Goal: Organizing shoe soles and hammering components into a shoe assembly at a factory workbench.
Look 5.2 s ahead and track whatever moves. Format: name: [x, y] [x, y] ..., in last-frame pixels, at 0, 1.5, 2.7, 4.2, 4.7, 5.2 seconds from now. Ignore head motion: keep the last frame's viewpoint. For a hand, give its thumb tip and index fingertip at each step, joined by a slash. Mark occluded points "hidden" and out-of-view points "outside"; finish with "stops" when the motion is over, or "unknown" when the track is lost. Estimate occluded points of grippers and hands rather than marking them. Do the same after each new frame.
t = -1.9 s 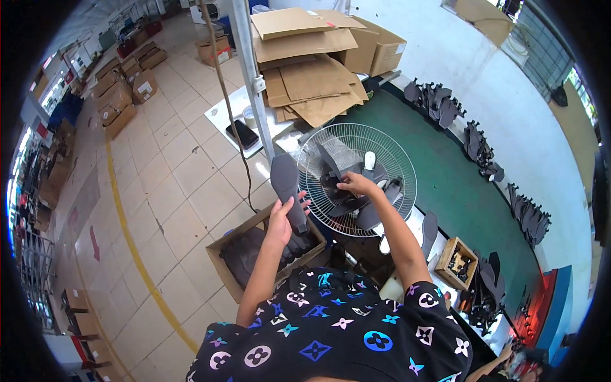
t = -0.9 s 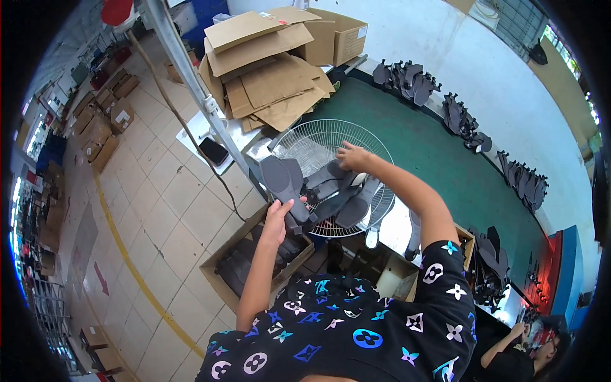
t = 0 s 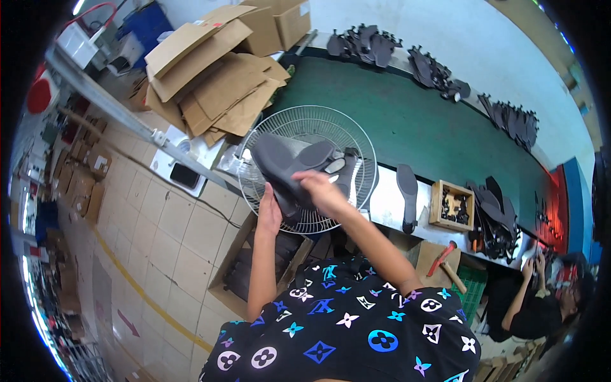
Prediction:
stack of dark grey shoe soles: [275, 177] [257, 203] [284, 181] [253, 258] [275, 287] [262, 265]
left hand: [278, 185]/[282, 178] [258, 206]/[257, 199] [292, 190]/[285, 177] [260, 276]/[258, 265] [273, 292]/[266, 278] [271, 342]/[261, 340]
right hand: [302, 185]/[293, 180] [308, 167]/[304, 161] [321, 176]/[321, 166] [268, 252]/[268, 246] [286, 281]/[273, 271] [265, 262]/[272, 256]

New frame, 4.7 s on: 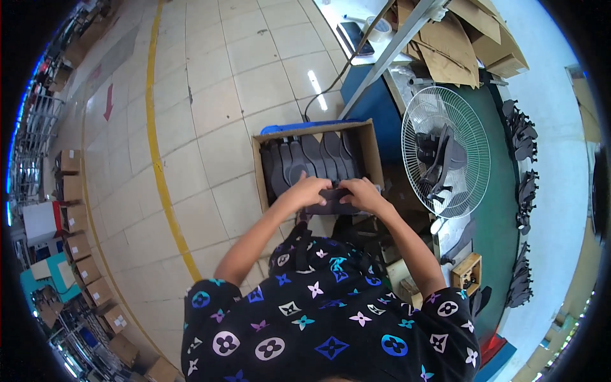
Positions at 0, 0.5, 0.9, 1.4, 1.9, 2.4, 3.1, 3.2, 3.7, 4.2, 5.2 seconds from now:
stack of dark grey shoe soles: [330, 199] [308, 164] [365, 163] hidden hidden hidden hidden hidden hidden hidden hidden
dark grey heeled shoe sole: [461, 241] [461, 241] [461, 241] [451, 234] [452, 261] [461, 253] [466, 247] [466, 246] [476, 192] [460, 148] [337, 167]
dark grey shoe sole with white label: hidden hidden [474, 213] [456, 208] [467, 230] [463, 248] [467, 243] [470, 240] [477, 186] [463, 153] [331, 166]
left hand: [323, 200]/[328, 183] [257, 237]/[247, 225] [372, 198]/[371, 196] [420, 232]/[423, 214] [433, 237]/[433, 240] [416, 248]/[425, 243] [431, 170]/[432, 163] [431, 169]/[433, 161] [422, 150]/[422, 131] [448, 154]/[448, 151] [250, 232]/[252, 231]
right hand: [344, 203]/[340, 184] [312, 164]/[321, 164] [430, 224]/[413, 219] [443, 246]/[448, 255] [453, 264]/[451, 256] [450, 266]/[452, 258] [455, 256]/[454, 254] [457, 254]/[457, 252] [470, 202]/[467, 196] [462, 166]/[456, 170] [339, 164]/[342, 164]

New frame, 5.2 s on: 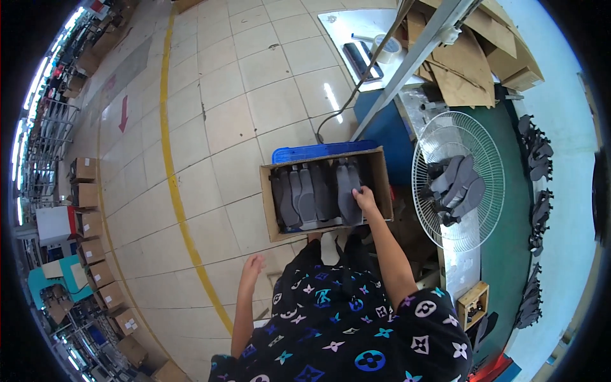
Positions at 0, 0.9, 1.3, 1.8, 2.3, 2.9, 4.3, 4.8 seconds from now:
pair of dark grey shoe soles: [462, 186] [456, 177] [455, 174] [476, 178] [424, 197] [344, 252] hidden hidden
left hand: [260, 257]/[263, 255] [450, 194]/[448, 179] [434, 183]/[441, 169] [465, 192]/[466, 182] [409, 222]/[414, 205] [336, 256]/[349, 246] [433, 178]/[422, 163] [417, 167]/[416, 160]
right hand: [351, 190]/[355, 190] [450, 201]/[461, 204] [460, 195]/[470, 198] [490, 204]/[480, 194] [432, 213]/[421, 208] [364, 255]/[363, 244] [440, 184]/[453, 189] [455, 185]/[468, 183]

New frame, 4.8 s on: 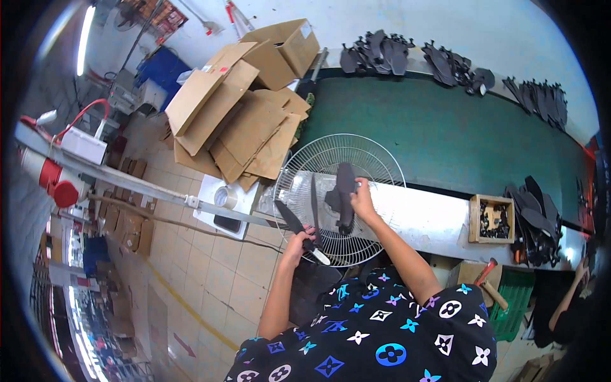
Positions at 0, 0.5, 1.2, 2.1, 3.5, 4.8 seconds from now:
flat brown cardboard sheet: [248, 134] [248, 134] [247, 126] [235, 253] [309, 296] [324, 287]
left hand: [308, 236]/[310, 228] [321, 197]/[309, 193] [243, 146]/[246, 148] [205, 303]/[207, 302] [319, 338]/[316, 327] [316, 319]/[313, 321]
right hand: [352, 197]/[358, 181] [366, 213]/[367, 196] [367, 219]/[366, 198] [397, 200]/[394, 193] [428, 309]/[432, 311] [358, 271]/[356, 256]

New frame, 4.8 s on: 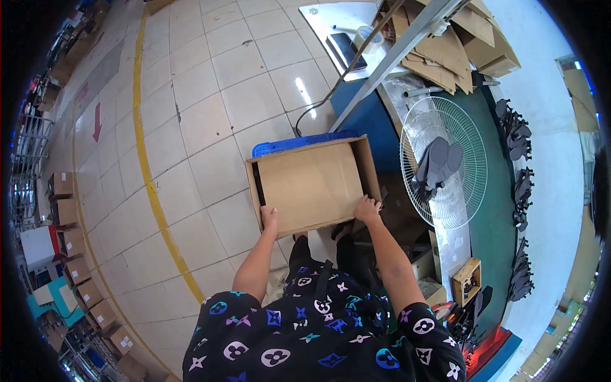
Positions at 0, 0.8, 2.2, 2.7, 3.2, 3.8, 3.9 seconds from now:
pair of dark grey shoe soles: [435, 165] [435, 165] [464, 167] [448, 166] [475, 185] [332, 205] [334, 208]
left hand: [275, 208]/[268, 206] [272, 211]/[263, 209] [418, 164]/[411, 144] [414, 156]/[403, 150] [462, 175]/[460, 161] [324, 211]/[321, 205] [323, 215]/[320, 210]
right hand: [358, 207]/[367, 194] [353, 199]/[358, 194] [461, 181]/[459, 180] [452, 189]/[447, 186] [475, 206]/[469, 194] [336, 215]/[331, 218] [336, 221]/[332, 224]

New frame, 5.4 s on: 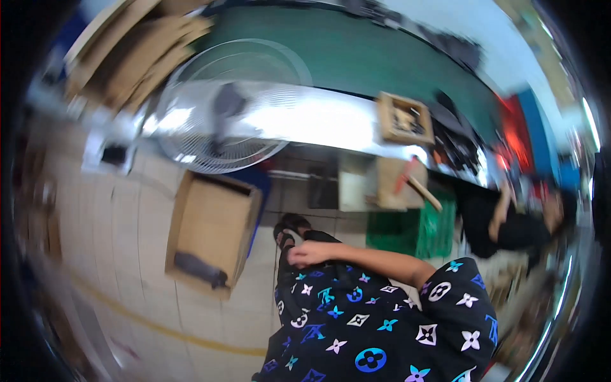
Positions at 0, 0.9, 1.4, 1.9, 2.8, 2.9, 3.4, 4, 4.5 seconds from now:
red-headed hammer with wooden handle: [416, 186] [416, 186] [416, 186] [416, 186] [434, 206] [436, 208] [444, 216] [443, 192] [422, 178]
small wooden box of heel tips: [405, 119] [405, 119] [405, 119] [405, 119] [405, 119] [405, 119] [405, 119] [411, 125] [387, 129]
dark grey sole with black heel: hidden hidden hidden hidden [421, 178] [404, 188] [388, 201] stops
left hand: [291, 319]/[295, 317] [303, 251]/[303, 253] [292, 252]/[292, 254] [296, 205]/[296, 208] [432, 198]/[427, 170] [434, 200]/[426, 189] [403, 185]/[397, 163] [388, 120]/[383, 123] [362, 126]/[358, 115]
right hand: [292, 262]/[296, 265] [387, 288]/[389, 284] [385, 285]/[386, 284] [396, 256]/[395, 255] [457, 190]/[463, 187] [444, 195]/[466, 172] [429, 223]/[432, 223] [438, 202]/[444, 195] [417, 193]/[423, 188]

